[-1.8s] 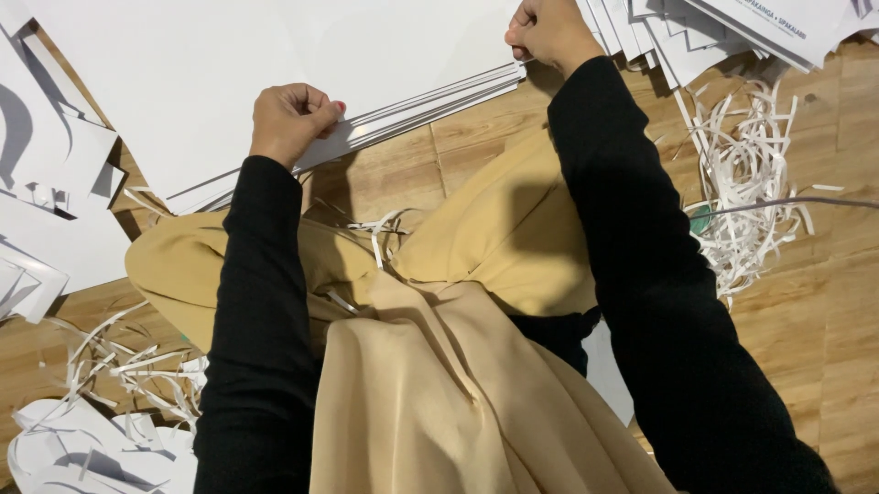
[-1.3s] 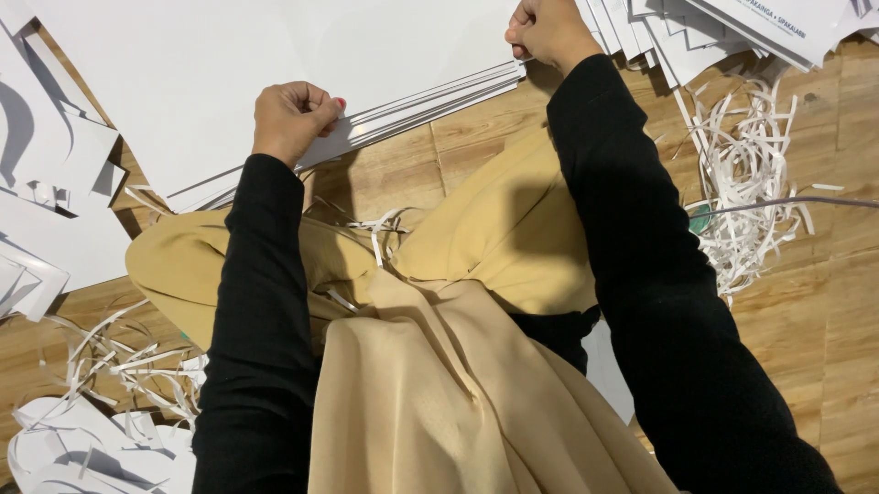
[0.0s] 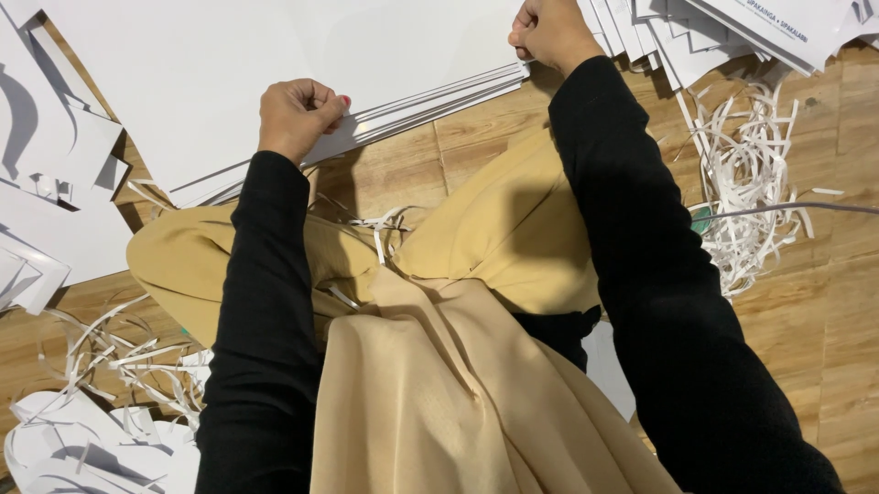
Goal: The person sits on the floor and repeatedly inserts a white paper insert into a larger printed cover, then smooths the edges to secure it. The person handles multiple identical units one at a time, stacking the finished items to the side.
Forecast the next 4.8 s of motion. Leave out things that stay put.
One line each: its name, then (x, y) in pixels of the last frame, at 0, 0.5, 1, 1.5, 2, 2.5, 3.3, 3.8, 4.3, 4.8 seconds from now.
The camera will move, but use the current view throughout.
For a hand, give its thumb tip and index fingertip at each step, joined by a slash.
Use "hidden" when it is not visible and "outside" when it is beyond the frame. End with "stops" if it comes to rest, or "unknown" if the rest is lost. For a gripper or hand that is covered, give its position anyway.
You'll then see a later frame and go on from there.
white paper pocket insert: (424, 45) (425, 46) (424, 46) (424, 44) (425, 44) (424, 45) (425, 45) (401, 48) (410, 51) (410, 44)
left hand: (344, 100)/(335, 115) (348, 104)/(338, 118) (345, 101)/(337, 116) (347, 102)/(335, 116) (346, 102)/(335, 117) (345, 102)/(335, 118) (347, 106)/(339, 115) (326, 89)/(294, 48) (420, 72)/(417, 14) (412, 66)/(403, 13)
right hand: (514, 35)/(519, 39) (515, 36)/(520, 38) (515, 35)/(519, 39) (514, 34)/(519, 39) (513, 34)/(517, 37) (513, 34)/(518, 37) (512, 34)/(519, 38) (486, 47)/(492, 49) (488, 49)/(491, 50) (403, 71)/(410, 21)

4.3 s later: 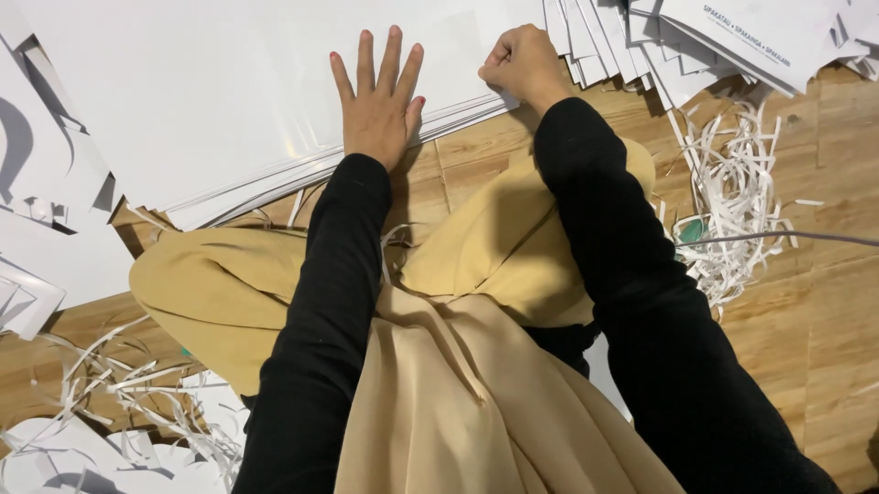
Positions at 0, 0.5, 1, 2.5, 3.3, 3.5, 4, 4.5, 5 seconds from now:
printed white folder cover: (309, 71) (309, 71) (309, 71) (245, 75) outside outside outside outside (321, 58)
white paper pocket insert: (412, 75) (414, 70) (396, 82) (378, 82) hidden hidden hidden hidden hidden
left hand: (422, 95)/(420, 41) (415, 90)/(406, 39) (348, 117)/(320, 68) (62, 89)/(41, 32) (313, 36)/outside outside outside (346, 149)/(290, 118) (257, 83)/(205, 73)
right hand: (488, 73)/(491, 74) (407, 97)/(413, 47) (421, 74)/(464, 25) (395, 105)/(424, 47) (348, 41)/outside (349, 46)/outside (350, 42)/outside (348, 44)/outside (433, 43)/(428, 13)

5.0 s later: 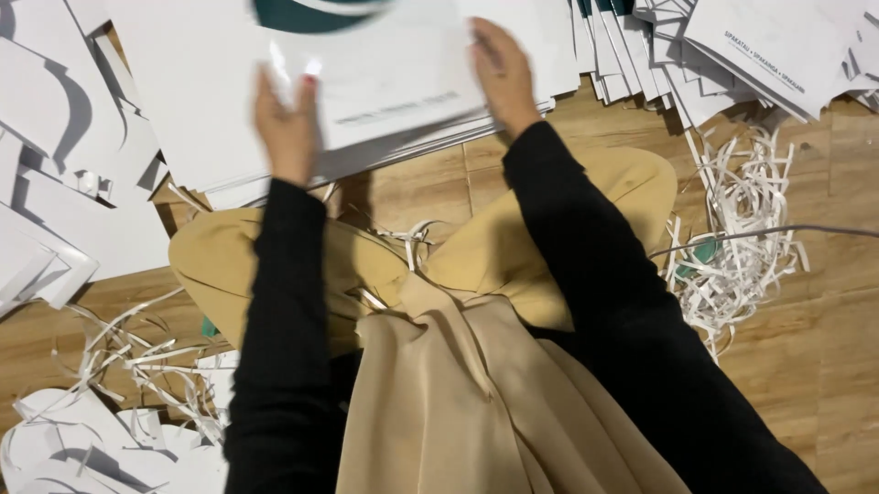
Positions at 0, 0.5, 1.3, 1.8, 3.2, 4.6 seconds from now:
printed white folder cover: (374, 55) (36, 164) (63, 165) stops
printed white folder cover: (220, 82) (220, 82) (350, 78) (323, 101) stops
white paper pocket insert: hidden hidden hidden hidden (80, 189) (372, 92)
left hand: (307, 78)/(261, 66) (7, 202)/outside (240, 159)/(171, 153) (115, 218)/(90, 207) outside (375, 167)/(374, 160)
right hand: (474, 49)/(472, 22) (493, 64)/(522, 42) (523, 63)/(544, 43) (508, 71)/(541, 43) (492, 54)/(512, 16) (389, 178)/(391, 173)

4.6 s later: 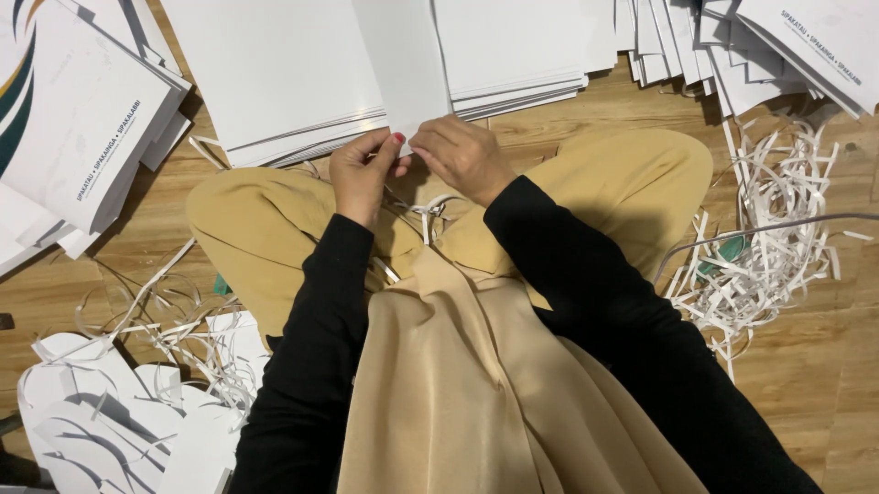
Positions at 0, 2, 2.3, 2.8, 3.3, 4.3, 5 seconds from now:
white paper pocket insert: (402, 58) (352, 59) (441, 56) (484, 25) (488, 36) (498, 39) (498, 41)
left hand: (399, 138)/(398, 131) (341, 135)/(338, 137) (411, 113)/(412, 116) (392, 62)/(373, 58) (404, 82)/(389, 85) (422, 84)/(403, 79) (423, 86)/(405, 81)
right hand: (413, 149)/(415, 144) outside (512, 133)/(525, 127) (617, 3)/(623, 6) (583, 35)/(594, 34) (579, 47)/(595, 47) (575, 50)/(596, 50)

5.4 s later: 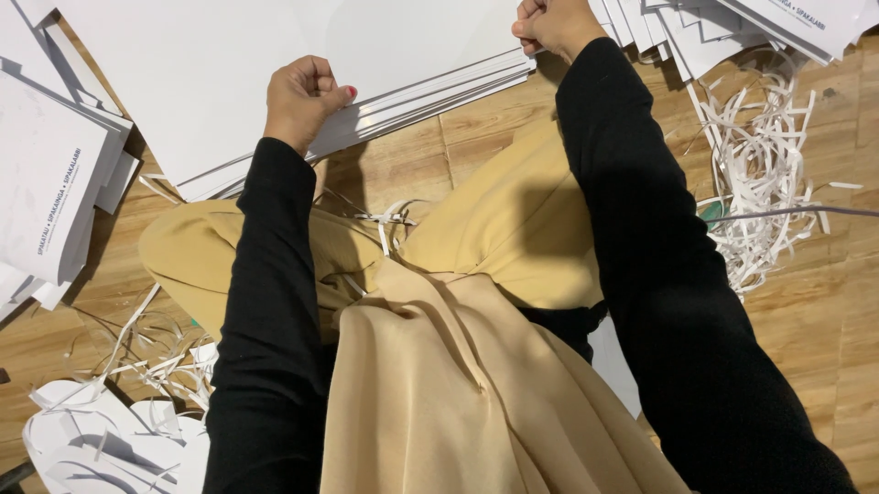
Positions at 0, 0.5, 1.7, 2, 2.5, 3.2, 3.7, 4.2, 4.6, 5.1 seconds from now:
white paper pocket insert: (426, 33) (424, 34) (427, 35) (427, 35) (405, 40) (404, 39) (417, 37) (409, 45) (410, 46) (384, 45)
left hand: (354, 91)/(330, 90) (353, 93)/(331, 92) (352, 96)/(333, 93) (352, 95)/(334, 92) (330, 99)/(313, 95) (332, 100)/(315, 88) (414, 61)/(413, 0) (421, 57)/(411, 3) (399, 62)/(381, 7) (332, 91)/(302, 46)
right hand: (514, 28)/(534, 23) (515, 29)/(532, 27) (515, 28)/(526, 27) (513, 27)/(525, 25) (494, 39)/(504, 38) (494, 41)/(504, 37) (494, 40)/(505, 34) (405, 49)/outside (428, 39)/outside (425, 43)/outside

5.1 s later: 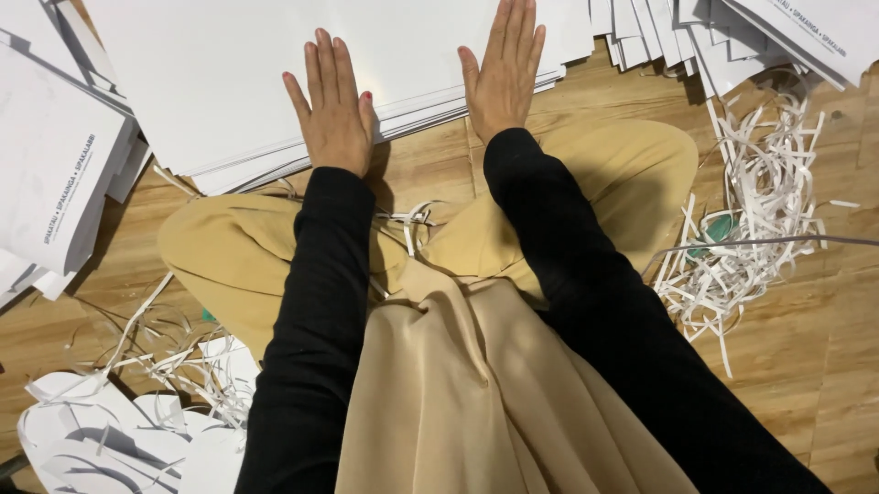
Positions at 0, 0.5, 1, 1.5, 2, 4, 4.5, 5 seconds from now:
printed white folder cover: (330, 55) (330, 55) (330, 55) (330, 55) (330, 55) (367, 10) outside outside
left hand: (364, 89)/(337, 41) (364, 90)/(336, 43) (383, 89)/(366, 37) (407, 83)/(393, 27) (411, 80)/(387, 24) (342, 16)/outside outside outside
right hand: (459, 45)/(506, 1) (424, 97)/(461, 43) (464, 71)/(527, 30) (435, 83)/(470, 27) (438, 45)/outside unknown

